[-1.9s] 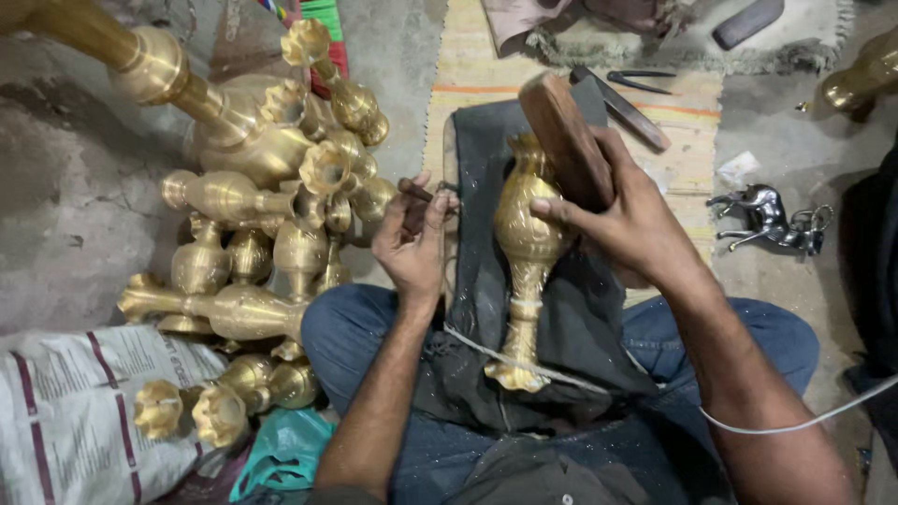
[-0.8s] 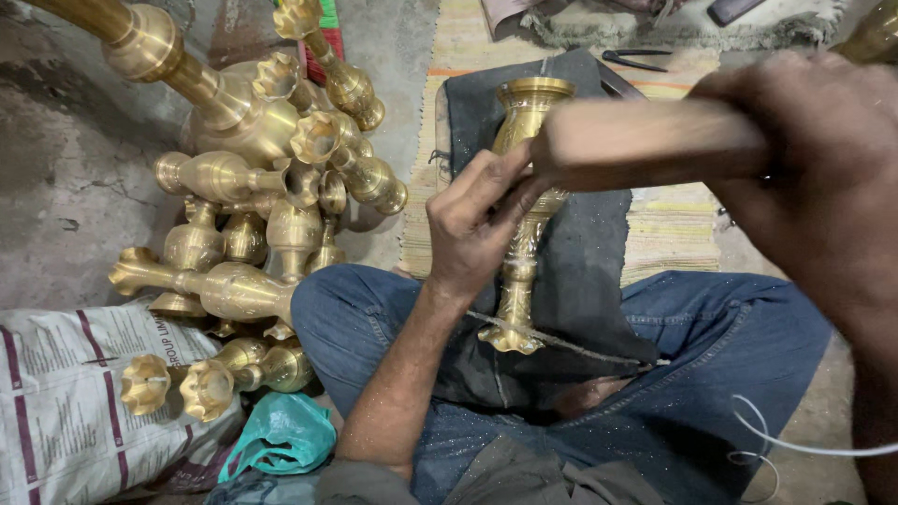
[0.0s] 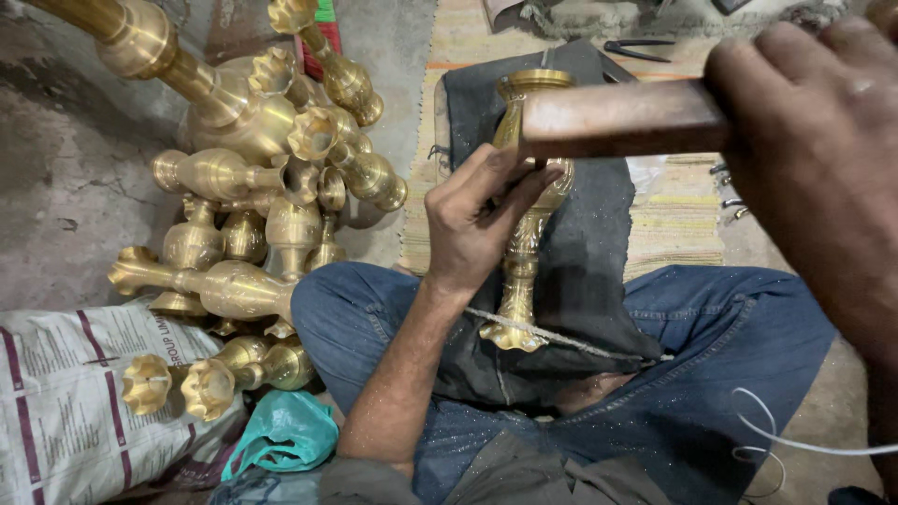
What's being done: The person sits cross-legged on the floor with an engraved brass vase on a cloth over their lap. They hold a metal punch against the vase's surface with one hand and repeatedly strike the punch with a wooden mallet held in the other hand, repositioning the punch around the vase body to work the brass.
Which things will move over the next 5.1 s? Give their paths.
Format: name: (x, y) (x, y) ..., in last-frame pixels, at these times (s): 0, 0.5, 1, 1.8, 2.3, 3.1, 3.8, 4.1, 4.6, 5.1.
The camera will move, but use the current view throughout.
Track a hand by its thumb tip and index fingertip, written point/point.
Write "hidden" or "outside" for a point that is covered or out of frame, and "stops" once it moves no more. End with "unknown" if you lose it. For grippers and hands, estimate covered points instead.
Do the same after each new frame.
dark metal punch: (539, 164) (542, 148) (544, 149) (533, 155) (572, 162) (576, 164) (579, 163) (579, 164) (589, 159) (592, 159)
wooden block mallet: (645, 119) (715, 32) (662, 62) (691, 81) (657, 122) (660, 129) (656, 138) (666, 146) (674, 139) (687, 133)
left hand: (550, 178)/(537, 138) (548, 176)/(538, 135) (550, 179)/(539, 129) (529, 183)/(527, 142) (561, 198)/(569, 144) (563, 202)/(572, 157) (564, 200)/(582, 144) (568, 200)/(584, 148) (565, 195)/(587, 143) (569, 196)/(596, 140)
right hand: (720, 134)/(729, 94) (708, 106)/(740, 67) (705, 129)/(726, 91) (686, 130)/(710, 110) (666, 132)/(689, 104) (671, 135)/(696, 121) (678, 150)/(702, 135) (688, 140)/(725, 130) (688, 145)/(711, 145) (679, 141)/(703, 135)

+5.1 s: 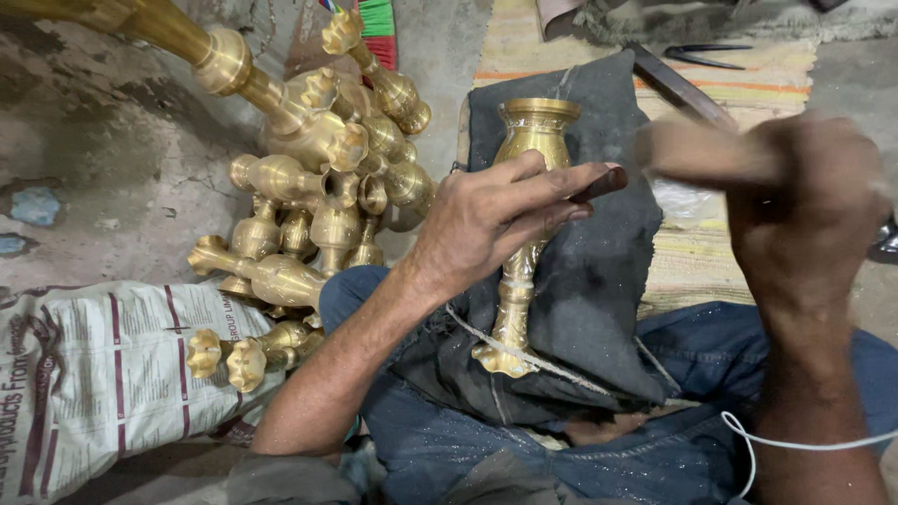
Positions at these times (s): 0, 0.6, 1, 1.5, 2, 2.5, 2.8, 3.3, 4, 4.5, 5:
engraved brass vase: (523, 250) (523, 250) (523, 250) (523, 250) (523, 250) (510, 224) (508, 228) stops
dark metal punch: (599, 185) (598, 187) (597, 193) (577, 203) (547, 158) (430, 202) (442, 198) (495, 107) (566, 94) (548, 97) (548, 104)
wooden block mallet: (725, 159) (770, 166) (806, 146) (683, 185) (778, 157) (622, 142) (612, 148) (601, 157) (713, 4) outside (689, 21)
left hand: (576, 221)/(601, 167) (575, 222)/(601, 169) (570, 225)/(605, 171) (567, 228)/(604, 180) (525, 190)/(537, 149) (435, 200)/(428, 180) (451, 205)/(443, 180) (512, 123)/(506, 86) (571, 121)/(581, 77) (559, 128)/(568, 77) (556, 133)/(560, 85)
right hand: (716, 166)/(743, 161) (713, 166)/(739, 163) (716, 174)/(745, 183) (713, 183)/(756, 177) (691, 172)/(732, 159) (580, 218)/(628, 90) (556, 214)/(601, 81) (547, 213)/(588, 90) (702, 87)/(735, 4) (729, 60)/outside (734, 53)/outside

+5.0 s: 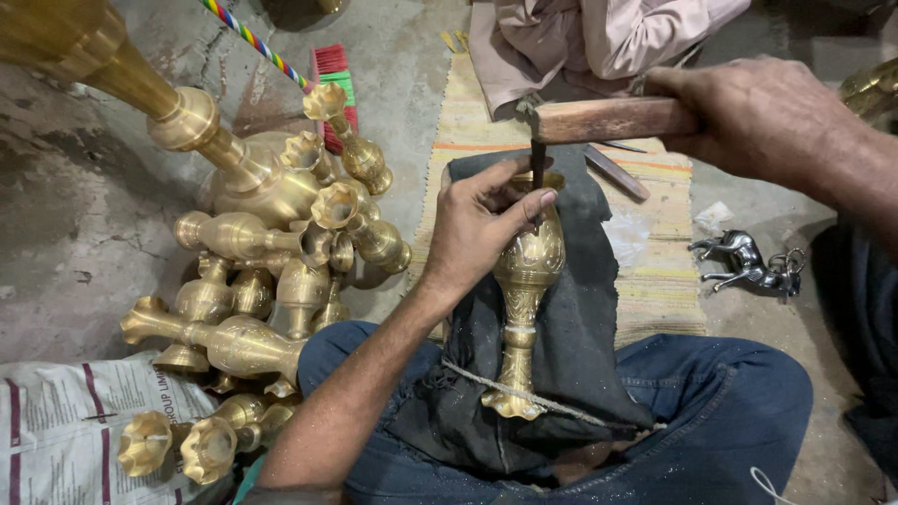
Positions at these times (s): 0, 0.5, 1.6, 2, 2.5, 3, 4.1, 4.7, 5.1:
wooden block mallet: (627, 119) (635, 98) (620, 132) (641, 81) (635, 103) (661, 87) (634, 100) (635, 91) (629, 118)
right hand: (662, 144)/(671, 83) (656, 142)/(665, 82) (668, 158)/(670, 107) (667, 149)/(682, 118) (646, 149)/(653, 100) (655, 160)/(663, 129) (639, 145)/(654, 99) (636, 154)/(647, 113) (649, 154)/(653, 94)

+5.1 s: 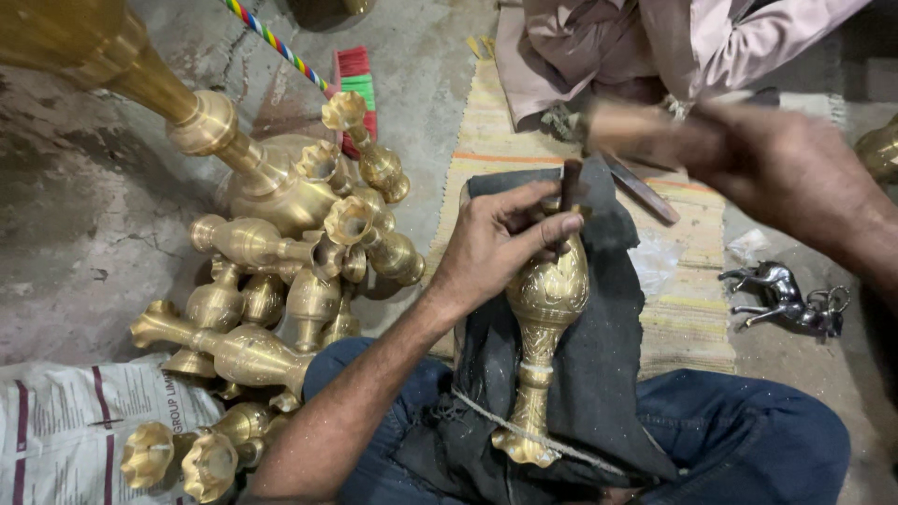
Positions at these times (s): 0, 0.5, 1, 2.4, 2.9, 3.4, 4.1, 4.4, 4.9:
wooden block mallet: (671, 137) (676, 105) (673, 133) (714, 22) (652, 39) (658, 68) (658, 84) (642, 126) (654, 101)
left hand: (572, 226)/(580, 191) (574, 227)/(583, 191) (572, 225)/(583, 189) (571, 208)/(557, 186) (570, 205)/(554, 182) stops
right hand: (690, 177)/(699, 113) (688, 160)/(699, 113) (683, 176)/(689, 124) (690, 87)/(717, 64) (676, 113)/(680, 56) (683, 138)/(681, 74) (691, 148)/(695, 94) (704, 134)/(702, 91) (686, 143)/(695, 95)

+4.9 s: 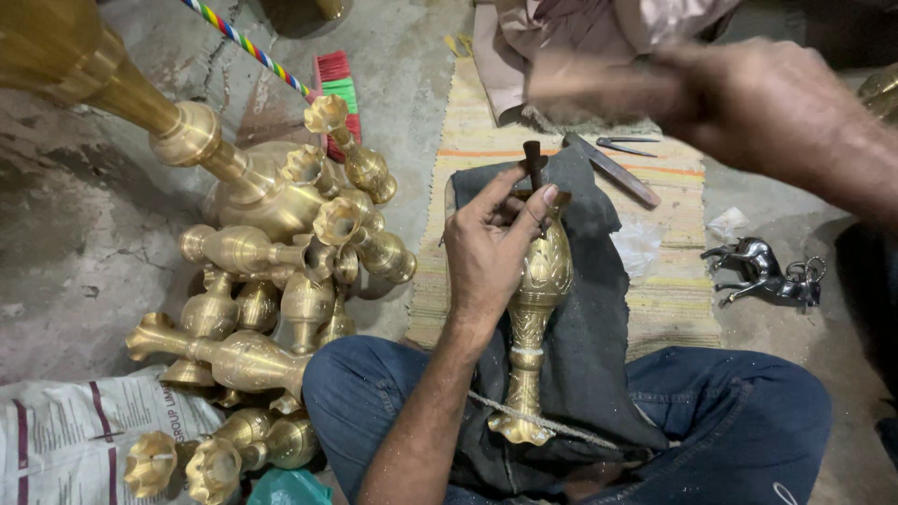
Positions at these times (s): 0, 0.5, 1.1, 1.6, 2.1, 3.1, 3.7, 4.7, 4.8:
dark metal punch: (536, 180) (538, 178) (538, 181) (539, 183) (538, 184) (538, 187) (480, 195) (557, 184) (558, 185)
wooden block mallet: (623, 90) (643, 55) (622, 123) (614, 123) (620, 116) (599, 142) (561, 146) (645, 102) (711, 85)
left hand: (548, 194)/(534, 169) (549, 198)/(534, 171) (549, 195)/(531, 167) (551, 196)/(536, 168) (552, 196)/(538, 166) (545, 206)/(543, 175) (483, 186)/(482, 164) (557, 212)/(563, 179) (557, 214)/(566, 182)
right hand: (656, 129)/(662, 82) (648, 129)/(665, 89) (670, 133)/(679, 106) (663, 137)/(663, 95) (664, 137)/(653, 80) (636, 169)/(635, 111) (526, 202)/(545, 141) (658, 147)/(679, 109) (659, 124)/(680, 119)

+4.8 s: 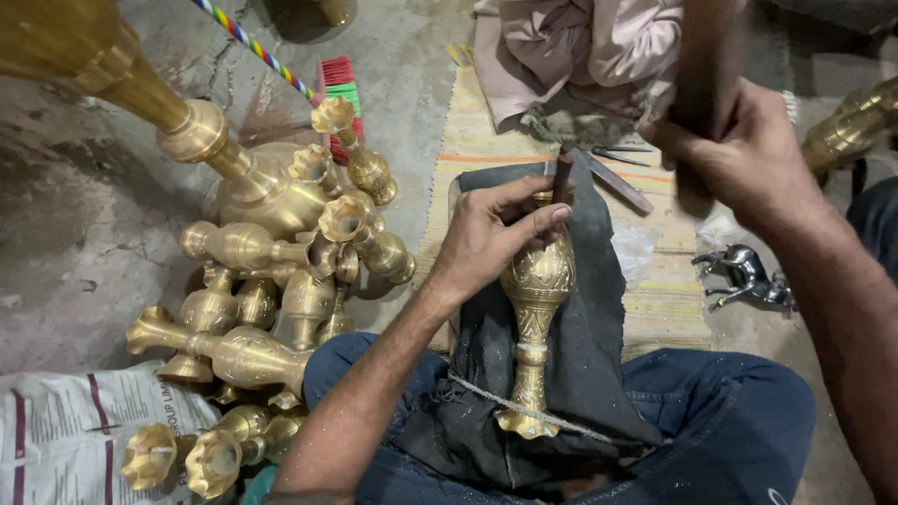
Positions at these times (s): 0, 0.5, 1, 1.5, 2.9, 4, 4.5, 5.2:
wooden block mallet: (704, 98) (693, 112) (653, 133) (641, 161) (650, 161) stops
right hand: (656, 134)/(675, 129) (657, 164)/(675, 143) (657, 194)/(661, 179) (671, 195)/(674, 156) (647, 209)/(662, 175) (666, 212)/(673, 167) (665, 208)/(674, 159) (650, 205)/(658, 151)

